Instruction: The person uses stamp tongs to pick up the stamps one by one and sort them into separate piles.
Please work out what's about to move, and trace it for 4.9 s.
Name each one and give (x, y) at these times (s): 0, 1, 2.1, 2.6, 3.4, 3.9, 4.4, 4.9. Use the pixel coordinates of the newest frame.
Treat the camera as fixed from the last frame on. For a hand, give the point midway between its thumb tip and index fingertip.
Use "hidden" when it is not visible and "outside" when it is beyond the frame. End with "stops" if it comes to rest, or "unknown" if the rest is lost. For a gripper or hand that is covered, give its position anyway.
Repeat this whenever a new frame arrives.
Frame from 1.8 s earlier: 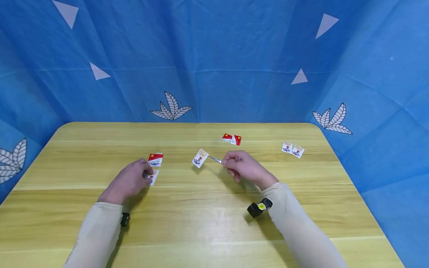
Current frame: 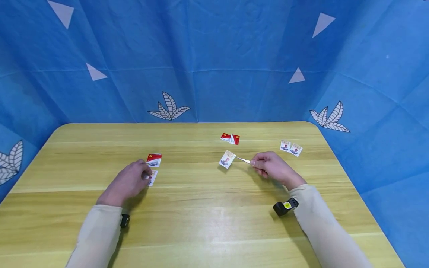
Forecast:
metal stamp tongs: (246, 161) (269, 157) (295, 156) (300, 157) (307, 158) (306, 157) (291, 161) (277, 164)
white illustrated stamp: (227, 159) (251, 152) (278, 149) (283, 148) (290, 149) stops
right hand: (252, 164) (275, 162) (300, 162) (305, 161) (310, 162) (309, 163) (296, 166) (283, 168)

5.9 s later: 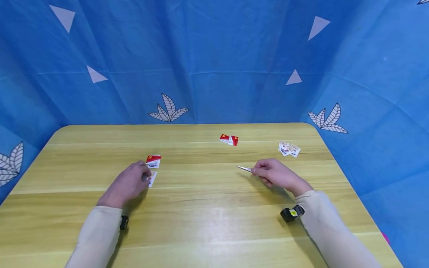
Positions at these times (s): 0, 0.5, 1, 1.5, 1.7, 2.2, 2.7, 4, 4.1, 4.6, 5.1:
metal stamp tongs: (247, 170) (232, 168) (223, 174) (207, 173) (204, 173) (196, 172) (182, 172) (167, 176) stops
right hand: (253, 173) (238, 172) (230, 177) (215, 175) (211, 175) (203, 175) (189, 175) (174, 178) stops

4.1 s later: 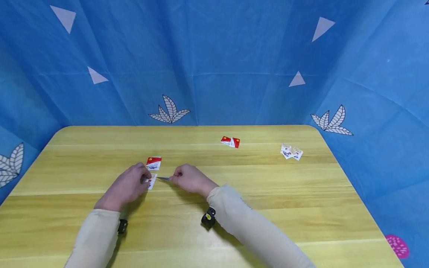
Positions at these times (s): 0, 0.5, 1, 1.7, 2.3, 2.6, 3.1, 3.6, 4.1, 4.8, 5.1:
metal stamp tongs: (167, 179) (166, 178) (166, 179) (171, 176) (199, 168) (210, 170) (216, 168) (222, 169) (229, 166) (239, 167) (242, 168)
white illustrated stamp: (151, 182) (151, 182) (151, 181) (155, 178) (181, 168) (192, 170) (198, 167) (204, 167) (211, 166) (222, 166) (225, 165)
left hand: (153, 181) (153, 180) (153, 180) (152, 170) (155, 161) stops
right hand: (174, 181) (172, 181) (172, 181) (178, 178) (205, 171) (216, 173) (222, 172) (228, 172) (234, 171) (245, 171) (248, 172)

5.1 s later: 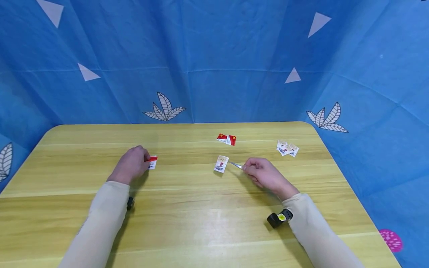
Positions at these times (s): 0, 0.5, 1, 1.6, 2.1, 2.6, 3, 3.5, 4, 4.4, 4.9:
metal stamp tongs: (238, 166) (246, 165) (253, 164) (269, 164) (279, 162) (285, 158) (291, 154) (290, 152) (293, 154) (291, 158) (275, 160)
white illustrated stamp: (221, 164) (228, 162) (234, 161) (251, 161) (261, 158) (269, 151) (275, 147) stops
right hand: (245, 170) (252, 170) (259, 168) (274, 169) (285, 168) (290, 163) (295, 160) (293, 157) (297, 158) (294, 162) (279, 165)

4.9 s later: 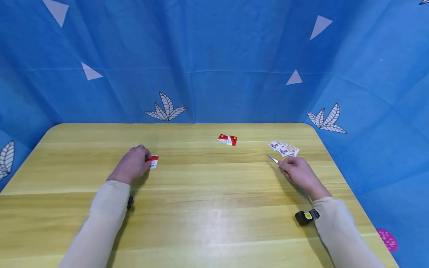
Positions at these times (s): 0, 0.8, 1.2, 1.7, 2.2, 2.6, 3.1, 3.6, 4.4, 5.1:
metal stamp tongs: (276, 160) (249, 163) (239, 163) (229, 161) (217, 162) (209, 161) (192, 160) (182, 162) (170, 161) (168, 160)
right hand: (280, 165) (255, 166) (245, 165) (234, 163) (223, 164) (214, 164) (199, 163) (189, 165) (178, 164) (176, 162)

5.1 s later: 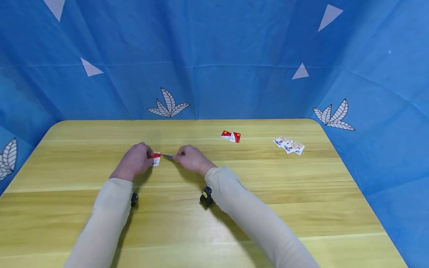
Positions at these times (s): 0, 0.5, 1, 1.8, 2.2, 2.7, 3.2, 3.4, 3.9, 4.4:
metal stamp tongs: (170, 157) (169, 158) (169, 158) (170, 157) (170, 156) (175, 154) (185, 154) (187, 155) (190, 157) (197, 157)
red and white stamp: (156, 159) (156, 158) (155, 158) (155, 158) (156, 158) (159, 156) (167, 154) (169, 156) (172, 157) (179, 157)
white illustrated stamp: hidden hidden hidden hidden hidden (157, 163) (163, 161) (165, 156) stops
left hand: (156, 158) (155, 159) (156, 159) (156, 159) (156, 159) (156, 159) (161, 157) (163, 154) stops
right hand: (178, 159) (175, 160) (176, 160) (176, 159) (176, 159) (182, 157) (190, 157) (192, 158) (196, 159) (203, 160)

